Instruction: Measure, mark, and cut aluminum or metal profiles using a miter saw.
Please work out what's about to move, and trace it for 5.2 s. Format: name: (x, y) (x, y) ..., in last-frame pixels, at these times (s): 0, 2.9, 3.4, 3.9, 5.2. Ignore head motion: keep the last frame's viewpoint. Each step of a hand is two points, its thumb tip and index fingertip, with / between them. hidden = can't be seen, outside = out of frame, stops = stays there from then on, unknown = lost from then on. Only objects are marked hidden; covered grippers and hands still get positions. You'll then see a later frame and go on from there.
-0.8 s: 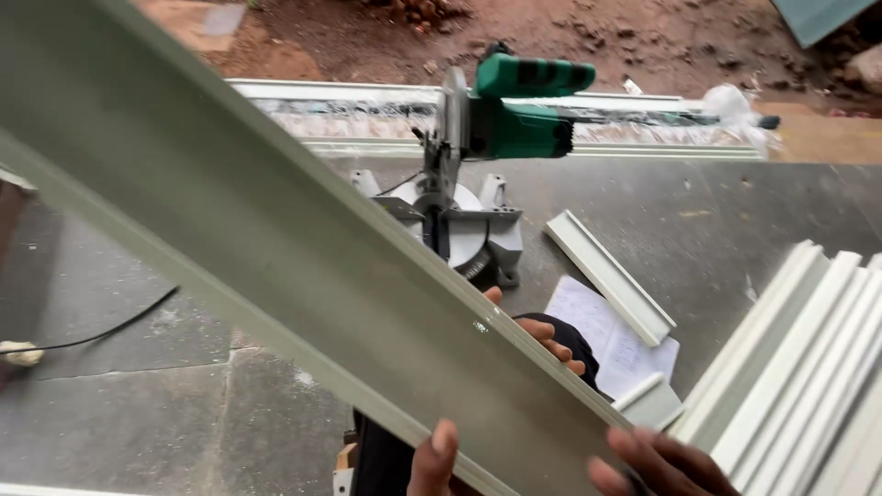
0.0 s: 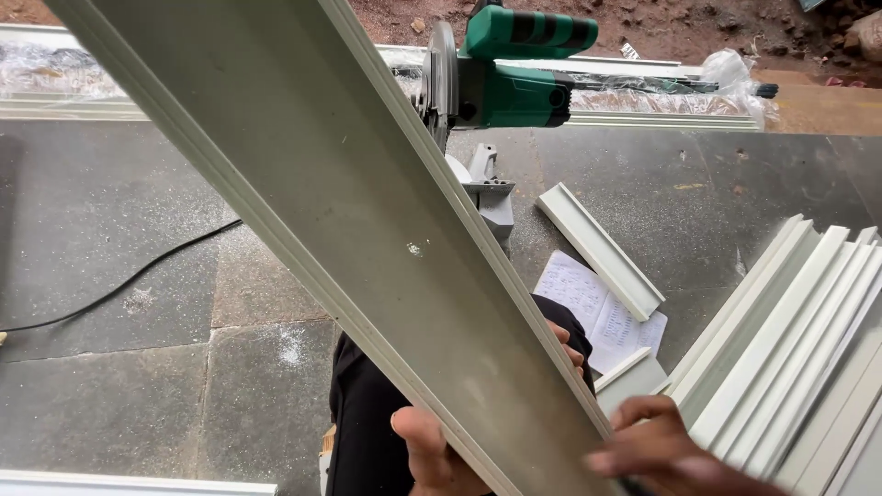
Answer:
long off-white aluminum channel profile: (351, 234) (334, 274) (371, 336) (375, 352) (345, 328)
black marker pen: (633, 485) (564, 467) hidden hidden hidden
right hand: (647, 480)/(658, 443) (539, 457)/(543, 433) (521, 461)/(522, 468) outside outside

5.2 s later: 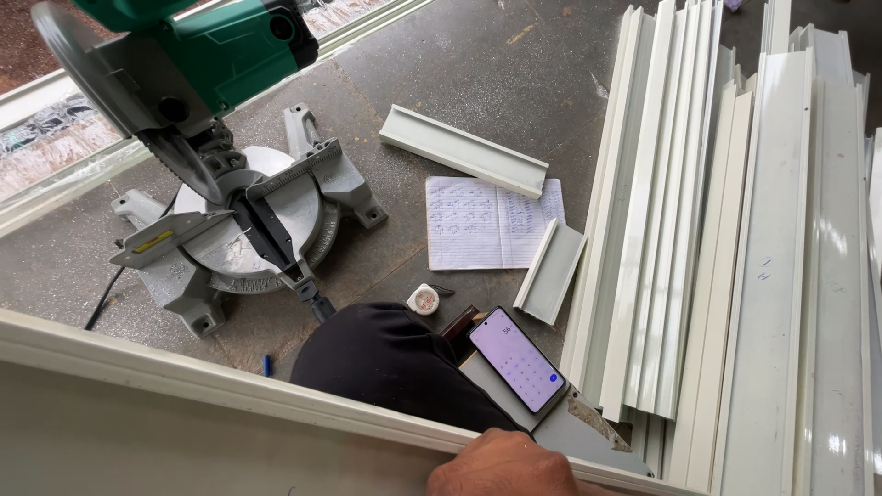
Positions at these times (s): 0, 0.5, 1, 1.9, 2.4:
long off-white aluminum channel profile: (207, 430) (158, 436) (55, 385) (50, 434) (23, 466)
right hand: (486, 477)/(481, 471) outside outside outside outside

